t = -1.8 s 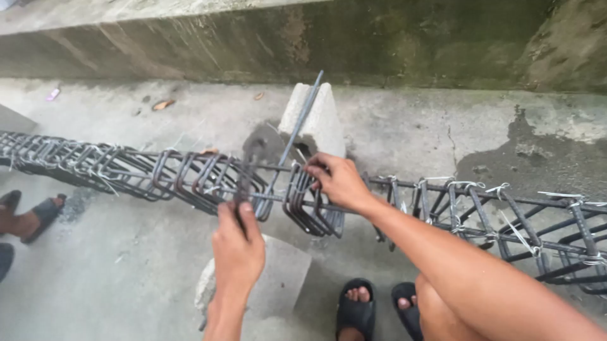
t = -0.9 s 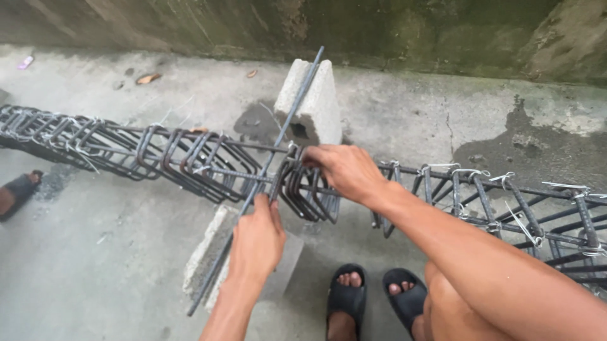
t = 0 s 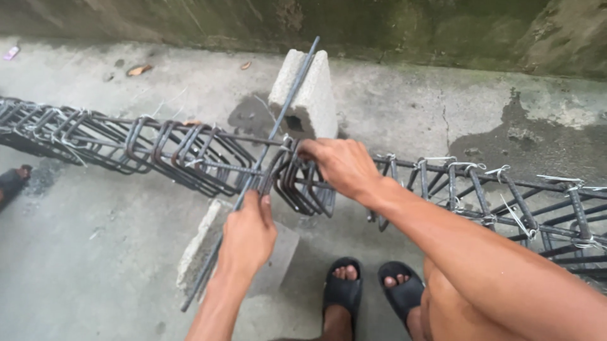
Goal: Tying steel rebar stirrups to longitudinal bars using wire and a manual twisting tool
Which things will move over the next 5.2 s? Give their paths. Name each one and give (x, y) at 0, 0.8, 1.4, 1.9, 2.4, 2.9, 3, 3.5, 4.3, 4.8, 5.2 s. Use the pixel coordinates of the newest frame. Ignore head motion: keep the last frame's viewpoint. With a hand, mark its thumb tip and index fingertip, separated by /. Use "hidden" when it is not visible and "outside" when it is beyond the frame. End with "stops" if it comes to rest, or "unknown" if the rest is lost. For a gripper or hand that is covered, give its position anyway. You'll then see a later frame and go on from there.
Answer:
looped steel wire-twisting hook: (263, 189) (277, 189) (263, 191) (240, 180) (237, 173) (268, 190) (258, 187) (238, 177) (247, 184) (252, 184) (236, 183)
short silver tie wire: hidden hidden hidden hidden hidden (292, 135) (292, 135) (289, 132) (282, 143) (283, 145) (281, 150)
left hand: (266, 200)/(261, 207) (279, 200)/(273, 206) (267, 202)/(262, 211) (245, 185)/(244, 192) (245, 182)/(244, 187) (271, 200)/(267, 210) (262, 194)/(257, 205) (243, 183)/(242, 193) (251, 190)/(251, 198) (260, 190)/(262, 203) (255, 179)/(252, 195)
right hand: (314, 154)/(302, 149) (311, 155)/(306, 150) (310, 150)/(303, 148) (311, 148)/(304, 144) (311, 149)/(307, 142) (309, 147)/(310, 144) (309, 147)/(311, 143) (306, 147)/(306, 144) (307, 152)/(303, 149) (306, 152)/(304, 149) (303, 148)/(301, 140)

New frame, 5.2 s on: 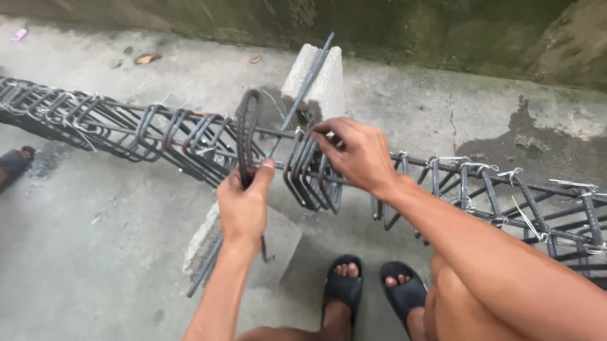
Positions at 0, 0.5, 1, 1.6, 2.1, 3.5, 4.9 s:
looped steel wire-twisting hook: (249, 170) (270, 161) (287, 161) (306, 149) (283, 161) (290, 153) (342, 157)
short silver tie wire: (294, 139) (293, 147) (307, 153) (326, 147) (308, 157) (304, 141) (399, 71)
left hand: (268, 168)/(264, 183) (290, 144)/(294, 149) (301, 148)/(309, 153) (327, 137)/(336, 143) (296, 146)/(307, 156) (313, 141)/(315, 148) (345, 161)/(344, 162)
right hand: (317, 138)/(317, 130) (308, 152)/(309, 147) (349, 95)/(352, 136) (345, 105)/(361, 124) (324, 173)/(327, 122) (331, 140)/(310, 149) (404, 94)/(400, 86)

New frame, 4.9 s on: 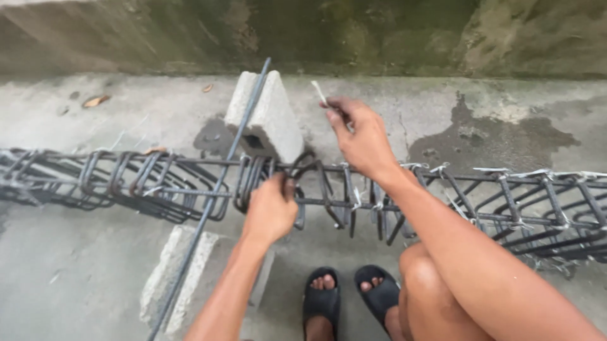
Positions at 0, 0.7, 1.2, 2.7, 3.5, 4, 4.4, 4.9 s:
looped steel wire-twisting hook: (286, 180) (225, 195) (224, 193) (153, 233) (219, 199) (267, 188) (291, 195) (290, 152)
short silver tie wire: (321, 95) (312, 152) (316, 160) hidden hidden hidden hidden hidden
rectangular steel rebar stirrup: (328, 194) (328, 194) (322, 198) (308, 197) (323, 196) (326, 195) hidden hidden
left hand: (289, 184)/(291, 184) (237, 174)/(241, 176) (232, 180)/(247, 186) (86, 211)/(129, 215) (226, 202)/(220, 187) (278, 192)/(277, 177) (322, 178)/(317, 186) (329, 118)/(314, 167)
right hand: (329, 115)/(325, 108) (308, 167)/(312, 164) (314, 159)/(321, 155) (296, 200)/(295, 196) (295, 198)/(296, 194) (294, 199)/(295, 197) (298, 205)/(296, 202) (297, 205)/(303, 211)

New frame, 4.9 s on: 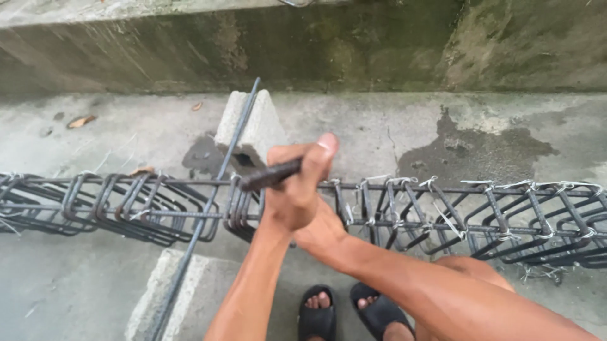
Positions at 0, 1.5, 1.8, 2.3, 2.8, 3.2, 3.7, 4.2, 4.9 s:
looped steel wire-twisting hook: (289, 172) (218, 177) (211, 180) (265, 110) (284, 218) (377, 235) (348, 157) (293, 108) (230, 143)
short silver tie wire: hidden (324, 165) (315, 168) (309, 167) (310, 171) (308, 172) (310, 171) (311, 170) (307, 180)
left hand: (328, 139)/(314, 187) (158, 156)/(178, 187) (182, 146)/(195, 184) (244, 57)/(262, 89) (255, 198)/(280, 202) (398, 247)/(387, 227) (341, 171)/(356, 155) (314, 83)/(300, 101) (214, 107)/(221, 129)
right hand: (292, 220)/(298, 226) (318, 162)/(315, 168) (309, 164)/(305, 173) (310, 169)/(305, 177) (311, 166)/(306, 176) (311, 165)/(306, 176) (318, 177)/(319, 168) (312, 174)/(304, 170) (303, 197)/(307, 165)

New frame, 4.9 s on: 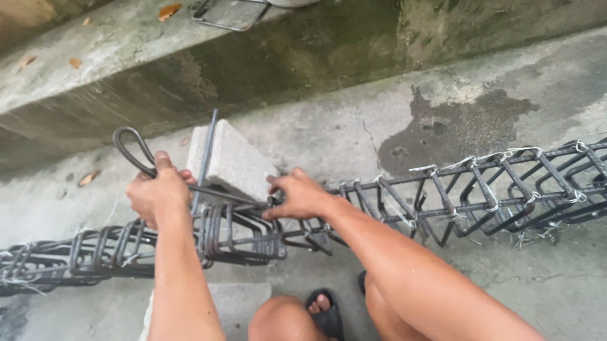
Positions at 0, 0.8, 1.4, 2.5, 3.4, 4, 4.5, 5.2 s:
looped steel wire-twisting hook: (185, 185) (217, 157) (193, 223) (279, 219) (207, 203) (171, 231) (176, 226) (266, 225)
short silver tie wire: (270, 200) hidden hidden hidden hidden (258, 193) (265, 187) (265, 188)
left hand: (161, 157)/(173, 175) (220, 138)/(232, 138) (162, 209)/(170, 205) (291, 230)/(300, 214) (224, 207)/(213, 197) (154, 224)/(144, 212) (203, 242)/(176, 221) (278, 246)/(287, 230)
right hand: (267, 217)/(269, 184) (275, 220)/(262, 182) (271, 217)/(264, 180) (275, 222)/(269, 195) (278, 217)/(267, 193) (267, 197)/(264, 190) (268, 189)/(274, 186) (285, 186)/(272, 183)

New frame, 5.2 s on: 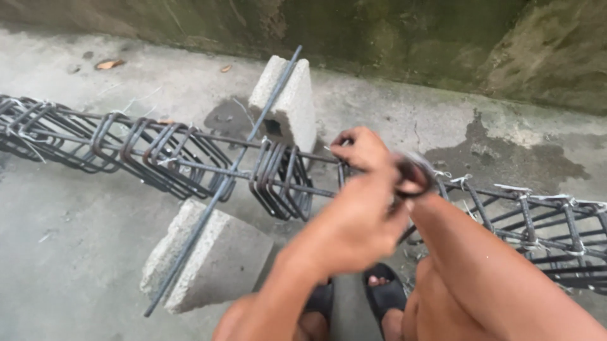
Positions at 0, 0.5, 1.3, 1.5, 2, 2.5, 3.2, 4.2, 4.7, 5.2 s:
looped steel wire-twisting hook: (394, 180) (292, 126) (229, 125) (236, 131) (256, 147) (249, 139) (248, 141) (238, 159) (269, 161) (253, 134)
left hand: (402, 206)/(417, 194) (308, 142)/(298, 107) (236, 119)/(231, 105) (245, 132)/(235, 129) (265, 150)/(258, 151) (263, 148)/(256, 153) (258, 144)/(251, 155) (247, 159)/(241, 167) (270, 156)/(267, 165) (262, 139)/(259, 151)
right hand: (358, 154)/(341, 146) (353, 155)/(332, 152) (357, 158)/(335, 155) (356, 159)/(336, 154) (332, 168)/(344, 152) (335, 168)/(337, 152) (335, 171)/(335, 154) (340, 160)/(337, 152) (342, 159)/(335, 151) (349, 153)/(341, 148)

